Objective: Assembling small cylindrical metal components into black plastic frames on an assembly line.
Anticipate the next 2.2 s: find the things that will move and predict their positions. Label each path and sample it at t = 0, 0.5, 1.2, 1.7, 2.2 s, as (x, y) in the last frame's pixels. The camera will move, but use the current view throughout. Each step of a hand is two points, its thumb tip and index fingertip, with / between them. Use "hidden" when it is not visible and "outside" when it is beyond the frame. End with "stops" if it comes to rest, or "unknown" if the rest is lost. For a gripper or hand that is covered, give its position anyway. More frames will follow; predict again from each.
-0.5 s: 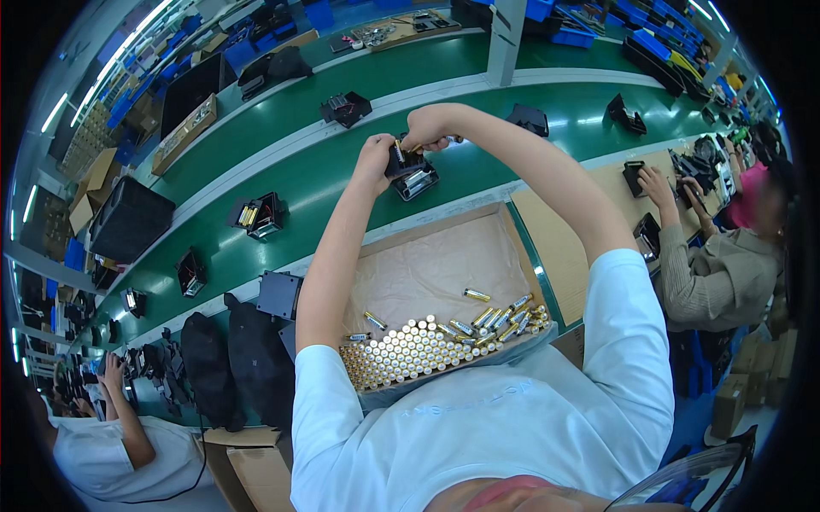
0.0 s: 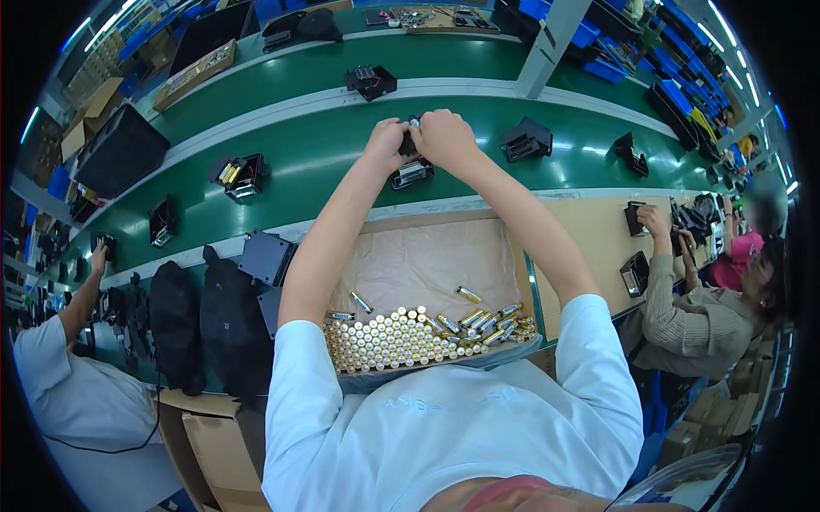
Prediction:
black plastic frame: (411, 156) (399, 151) (390, 154) (356, 155) (356, 155)
black plastic frame: (527, 140) (527, 140) (527, 140) (527, 140) (477, 145)
left hand: (406, 121)/(399, 119) (411, 138)/(392, 118) (379, 137)/(368, 112) (403, 125)/(402, 98) (429, 144)/(433, 125)
right hand: (417, 129)/(432, 134) (422, 121)/(426, 124) (417, 161)/(429, 164) (496, 322)/(484, 307) (487, 293)/(481, 285)

